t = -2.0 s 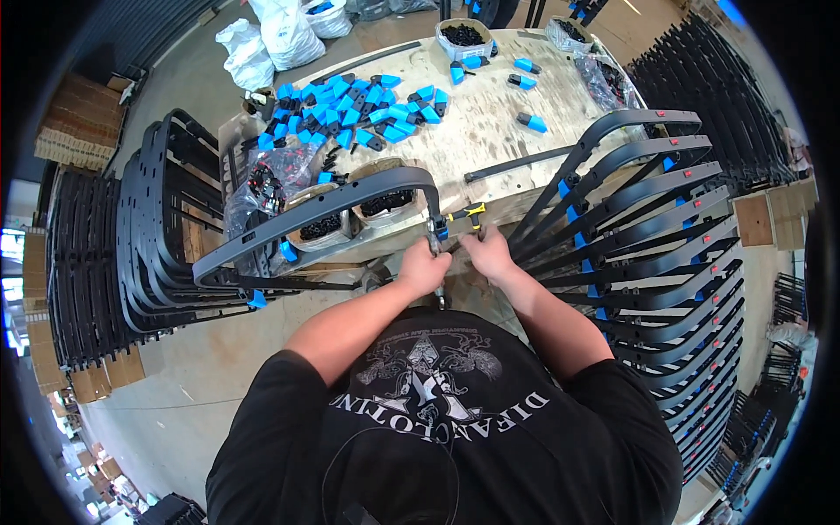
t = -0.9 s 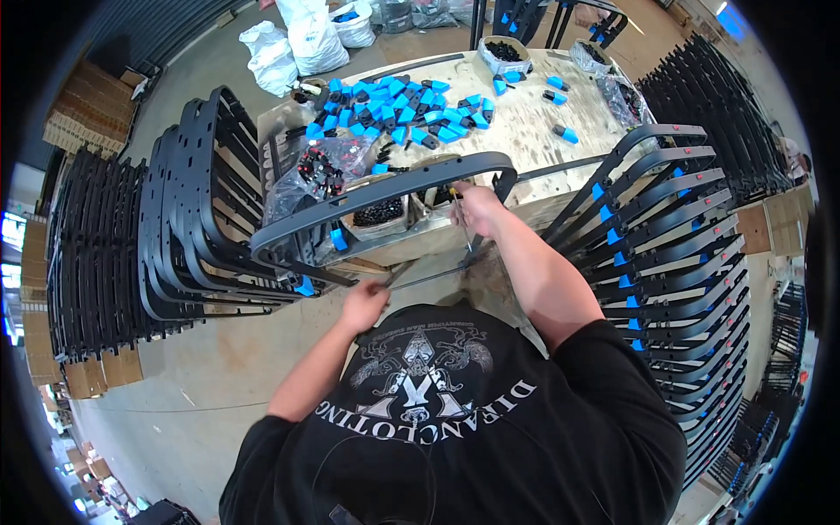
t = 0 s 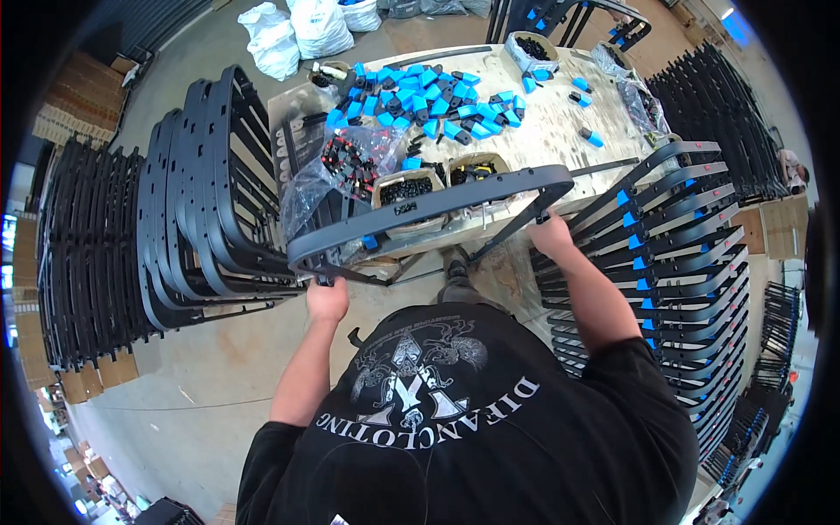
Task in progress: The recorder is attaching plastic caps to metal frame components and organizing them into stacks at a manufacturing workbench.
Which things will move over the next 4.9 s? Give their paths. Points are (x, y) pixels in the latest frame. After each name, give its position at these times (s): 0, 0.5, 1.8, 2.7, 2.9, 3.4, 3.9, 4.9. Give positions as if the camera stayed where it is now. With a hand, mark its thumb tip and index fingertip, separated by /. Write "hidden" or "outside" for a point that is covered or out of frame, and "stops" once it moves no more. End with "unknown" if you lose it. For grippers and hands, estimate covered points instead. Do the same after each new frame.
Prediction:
black metal frame: (420, 206) (422, 220) (428, 228) (413, 210) (407, 200) (413, 188) (410, 211) (410, 211)
left hand: (337, 274)/(331, 279) (345, 281)/(337, 288) (346, 281)/(338, 281) (341, 282)/(330, 270) (342, 278)/(332, 267) (345, 277)/(320, 266) (275, 263)/(269, 255) (341, 149)/(341, 138)
right hand: (530, 223)/(540, 220) (525, 227)/(530, 231) (524, 224)/(536, 212) (520, 230)/(518, 212) (522, 224)/(520, 209) (571, 89)/(568, 82) (409, 126)/(414, 122) (405, 139)/(408, 132)

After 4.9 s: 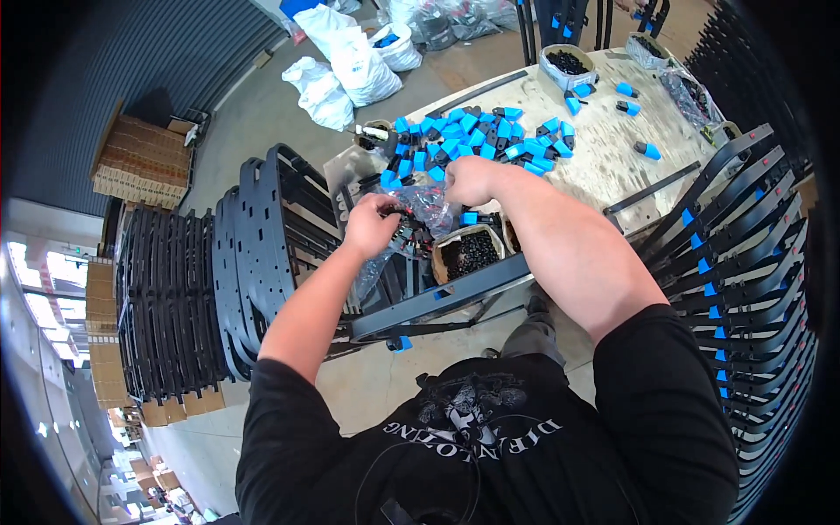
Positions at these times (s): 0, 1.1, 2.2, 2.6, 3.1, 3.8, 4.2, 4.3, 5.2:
black metal frame: (446, 297) (446, 297) (461, 283) (454, 286) (454, 275) (490, 356) (485, 417) (472, 426) outside
red and black plastic switch: (391, 210) (416, 296) (447, 283) (450, 284) (441, 277) (448, 351) (447, 407) (440, 413) outside
left hand: (395, 218)/(393, 206) (435, 300)/(433, 270) (444, 308)/(437, 275) (416, 314)/(387, 272) (391, 311)/(376, 309) (402, 359)/(391, 352) (385, 355)/(379, 345) (383, 352)/(374, 340) outside
right hand: (452, 202)/(456, 192) (456, 197)/(461, 184) (453, 197)/(457, 182) (461, 193)/(471, 181) (453, 190)/(462, 181) (594, 398)/(604, 374) (593, 449)/(589, 445) (580, 470)/(575, 466) outside

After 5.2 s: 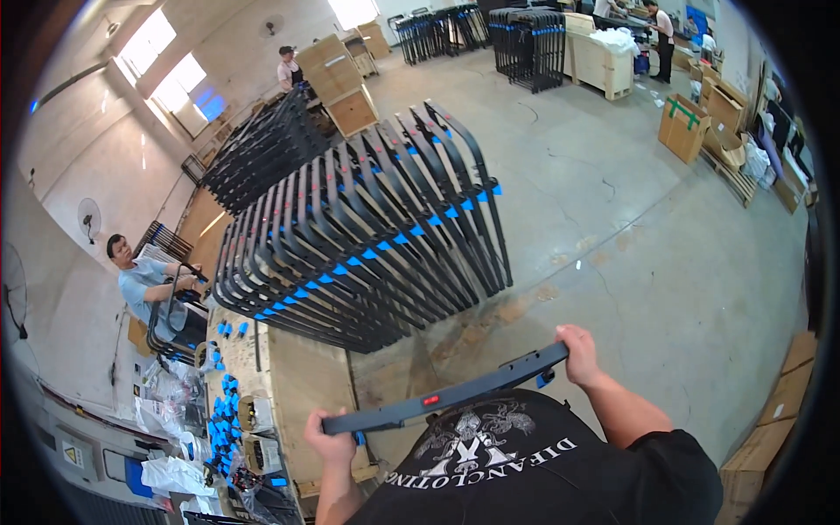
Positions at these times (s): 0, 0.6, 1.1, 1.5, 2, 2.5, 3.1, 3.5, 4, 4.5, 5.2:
black metal frame: (446, 396) (586, 265) (619, 195) (600, 153) (549, 136) (512, 160) (467, 179) (464, 180) (464, 186) (448, 172) hidden
red and black plastic switch: (432, 399) (575, 266) (618, 198) (599, 156) (550, 141) (516, 172) (476, 188) (474, 189) (465, 191) (442, 160) hidden
left hand: (342, 412)/(331, 421) (498, 218)/(487, 225) (554, 146)/(544, 147) (542, 115)/(538, 118) (501, 130)/(502, 135) (505, 162)/(511, 159) (492, 171)/(494, 166) (488, 169)/(490, 164) (488, 160)/(485, 165) (574, 246)/(577, 260) (574, 408)/(584, 411)
right hand: (561, 330)/(561, 346) (707, 206)/(705, 222) (711, 156)/(707, 166) (660, 99)/(661, 108) (563, 60)/(567, 66) (477, 83)/(483, 86) (431, 107)/(436, 112) (429, 108)/(433, 114) (427, 108)/(427, 114) (494, 197)/(498, 201) (477, 301)/(474, 301)

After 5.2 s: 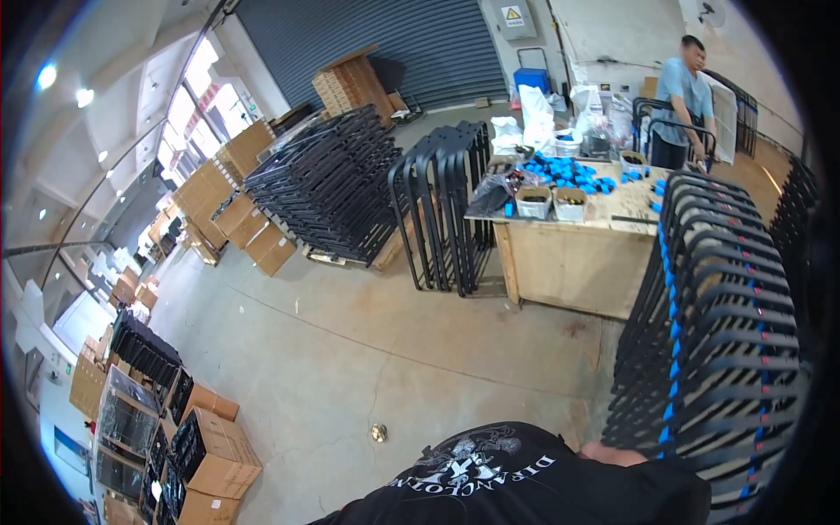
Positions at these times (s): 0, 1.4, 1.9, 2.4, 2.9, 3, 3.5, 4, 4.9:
black metal frame: (415, 148) (401, 146) (411, 144) (377, 155) (354, 178) (359, 184) (377, 223) (430, 192) (548, 183)
left hand: (415, 447)/(407, 451) (396, 179)/(392, 177) (397, 155)/(395, 164) (370, 169)/(366, 178) (361, 194)/(360, 205) (369, 201)/(369, 210) (334, 202)/(335, 206) (371, 178)/(378, 183) (491, 160)/(490, 167)
right hand: (578, 463)/(582, 461) (548, 335)/(550, 335) (551, 303)/(551, 307) (548, 300)/(552, 305) (465, 258)/(470, 260) (426, 230)/(432, 229) (419, 228)/(427, 222) (472, 179)/(477, 173) (594, 178)/(597, 176)

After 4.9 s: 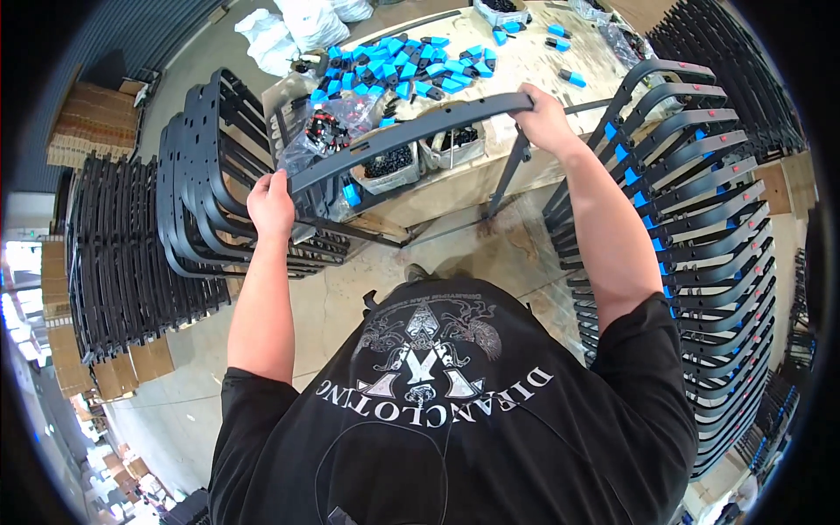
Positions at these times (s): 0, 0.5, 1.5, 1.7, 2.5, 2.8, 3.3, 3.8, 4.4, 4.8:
left hand: (279, 172)/(284, 180) (285, 170)/(290, 184) (321, 152)/(308, 158) (319, 153)/(306, 160) (315, 151)/(304, 158) (314, 153)/(304, 160) (297, 199)/(294, 203) (396, 164)/(391, 155) (396, 168)/(391, 167) (398, 168)/(395, 165)
right hand: (513, 113)/(514, 106) (525, 157)/(544, 154) (460, 144)/(465, 144) (459, 144)/(465, 145) (465, 138)/(467, 134) (467, 122)/(459, 125) (472, 140)/(467, 152) (494, 168)/(490, 173) (525, 188)/(521, 192) (529, 191)/(525, 194)

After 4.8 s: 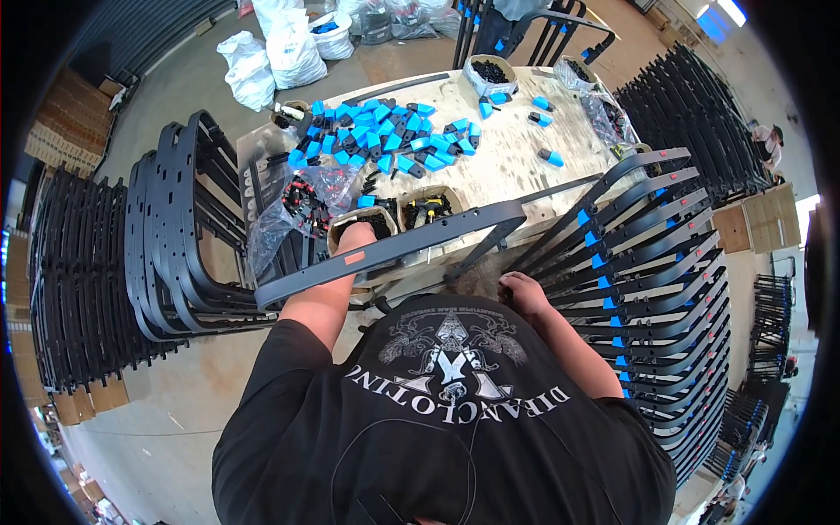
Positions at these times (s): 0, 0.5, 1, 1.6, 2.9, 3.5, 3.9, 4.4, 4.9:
blue and black plastic cap: hidden hidden hidden hidden (472, 138) (452, 137) (488, 120) (543, 260) (479, 312)
left hand: (375, 243)/(371, 239) (373, 247)/(368, 244) (375, 246)/(371, 242) (452, 259)/(449, 244) (386, 222)/(373, 222) (383, 228)/(374, 227) (383, 225)/(376, 224) (501, 304)/(534, 260) (498, 339)/(475, 306)
right hand: (504, 280)/(500, 282) (496, 276)/(493, 280) (494, 278)/(492, 281) (475, 252)/(463, 263) (466, 134)/(477, 142) (449, 127)/(455, 130) (486, 111)/(483, 117) (551, 284)/(523, 260) (515, 317)/(508, 325)

